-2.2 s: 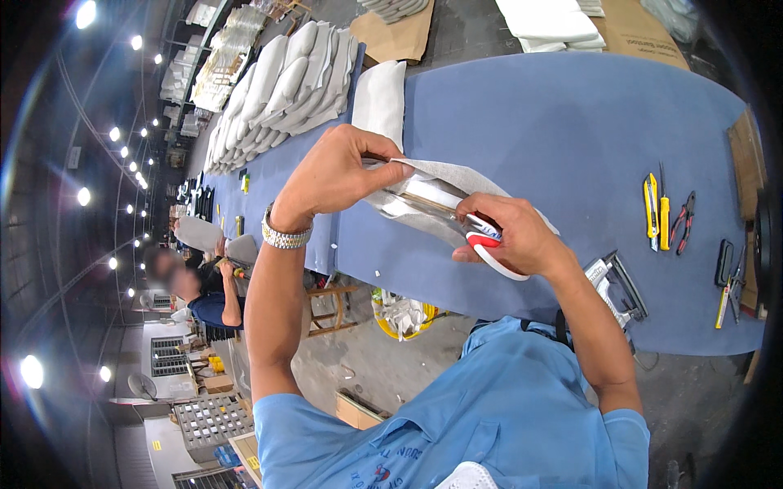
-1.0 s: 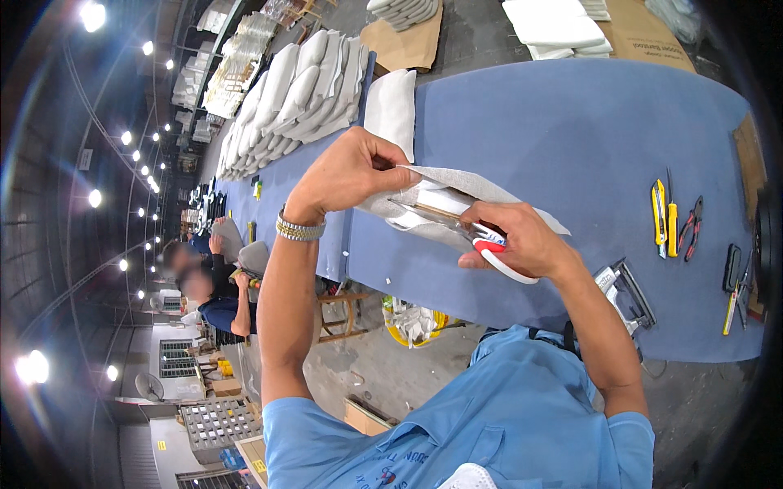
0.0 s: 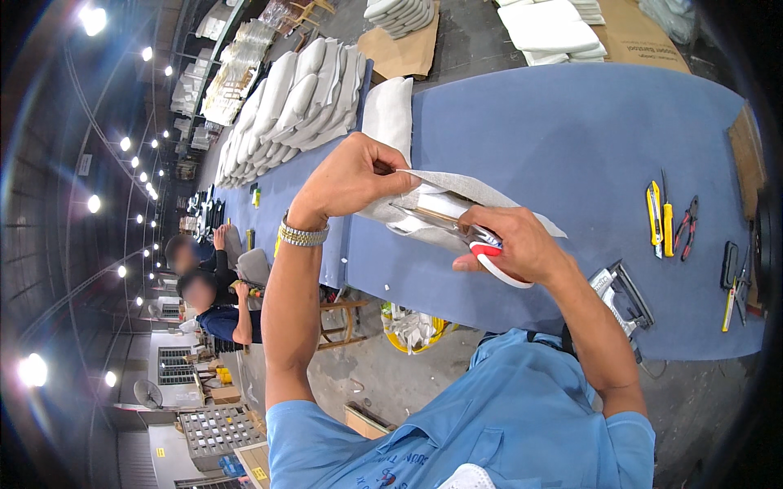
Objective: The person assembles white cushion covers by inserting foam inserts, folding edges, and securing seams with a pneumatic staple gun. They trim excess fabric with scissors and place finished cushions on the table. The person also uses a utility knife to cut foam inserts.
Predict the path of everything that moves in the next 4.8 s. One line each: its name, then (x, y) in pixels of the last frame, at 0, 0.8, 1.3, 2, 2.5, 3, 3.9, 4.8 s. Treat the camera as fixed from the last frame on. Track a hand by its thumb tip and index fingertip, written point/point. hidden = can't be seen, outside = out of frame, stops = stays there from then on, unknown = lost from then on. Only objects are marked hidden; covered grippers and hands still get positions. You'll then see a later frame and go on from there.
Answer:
light grey fabric-covered cushion: (445, 210) (453, 218) (466, 211) (459, 209) (458, 228) (427, 254) (439, 295) (418, 251)
red and white handled scissors: (465, 232) (579, 238) (602, 241) (627, 245) stops
left hand: (412, 183)/(405, 187) (412, 173)/(402, 183) (431, 118)/(422, 155) (445, 83)/(436, 137) (386, 125)/(416, 164) (312, 201)/(364, 223) (337, 306)/(367, 300) (336, 254)/(370, 251)
right hand: (454, 273)/(465, 233) (567, 258)/(579, 229) (591, 216)/(592, 194) (463, 170)/(467, 167) (461, 185)/(464, 161) (406, 260)/(401, 251) (505, 276)/(504, 269) (375, 302)/(371, 287)

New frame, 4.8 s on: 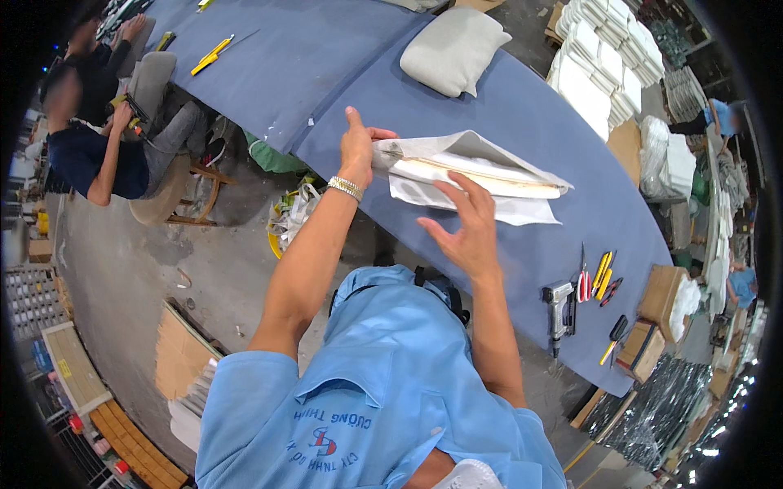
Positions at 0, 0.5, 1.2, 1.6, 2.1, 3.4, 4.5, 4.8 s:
light grey fabric-covered cushion: (467, 177) (458, 211) (470, 190) (475, 202) (482, 221) (481, 206) stops
left hand: (346, 111)/(393, 136) (351, 164)/(394, 187) (411, 235)/(407, 212) (428, 265)/(424, 220) (444, 286)/(444, 238) (415, 250)/(436, 219) (420, 245)/(412, 202) (418, 242)/(410, 202)
right hand: (433, 209)/(446, 191) (412, 207)/(406, 232) (435, 205)/(436, 229) (435, 216)/(443, 249) (501, 193)/(495, 237) (504, 188)/(502, 216) (504, 188)/(501, 216) (499, 187)/(491, 205)

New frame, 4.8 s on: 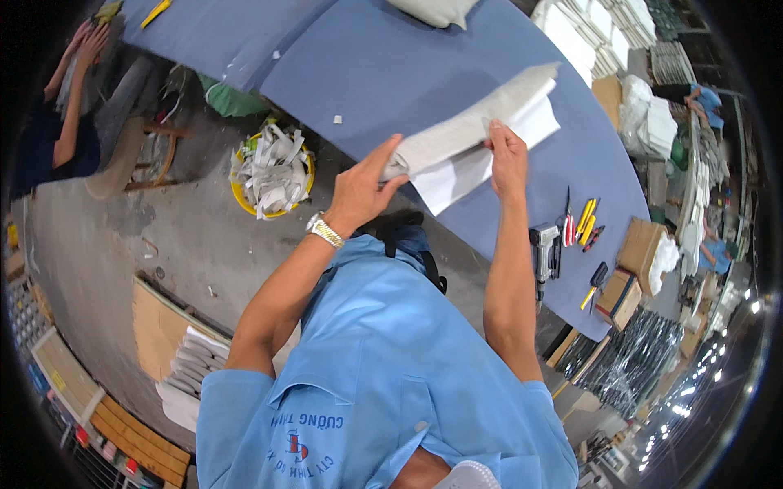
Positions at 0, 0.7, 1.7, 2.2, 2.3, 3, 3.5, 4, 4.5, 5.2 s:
light grey fabric-covered cushion: (475, 138) (467, 121) (484, 130) (513, 149) (517, 153) (563, 123) (542, 160) (511, 233) (531, 220) (526, 222)
left hand: (404, 180)/(396, 135) (394, 178)/(383, 140) (432, 123)/(461, 61) (500, 140)/(509, 93) (502, 141)/(514, 94) (530, 90)/(548, 17) (514, 95)/(483, 109) (542, 196)/(536, 183) (551, 217)/(546, 189) (541, 228)/(549, 194)
right hand: (494, 123)/(484, 141) (498, 139)/(486, 135) (501, 166)/(535, 127) (515, 123)/(521, 116) (523, 121)/(529, 113) (602, 119)/(593, 120) (628, 172)/(610, 174) (553, 217)/(537, 223) (548, 222)/(537, 233) (541, 255)/(551, 245)

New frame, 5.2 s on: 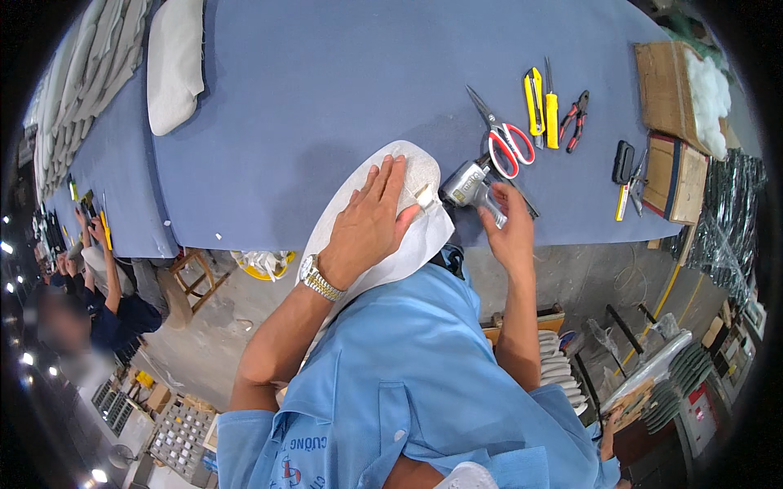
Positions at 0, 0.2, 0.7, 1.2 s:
silver pneumatic staple gun: (485, 196) (487, 194) (501, 251) (462, 246)
right hand: (475, 215)/(487, 189) (475, 214)/(491, 175) (479, 273)/(494, 211) (447, 258)/(454, 210)

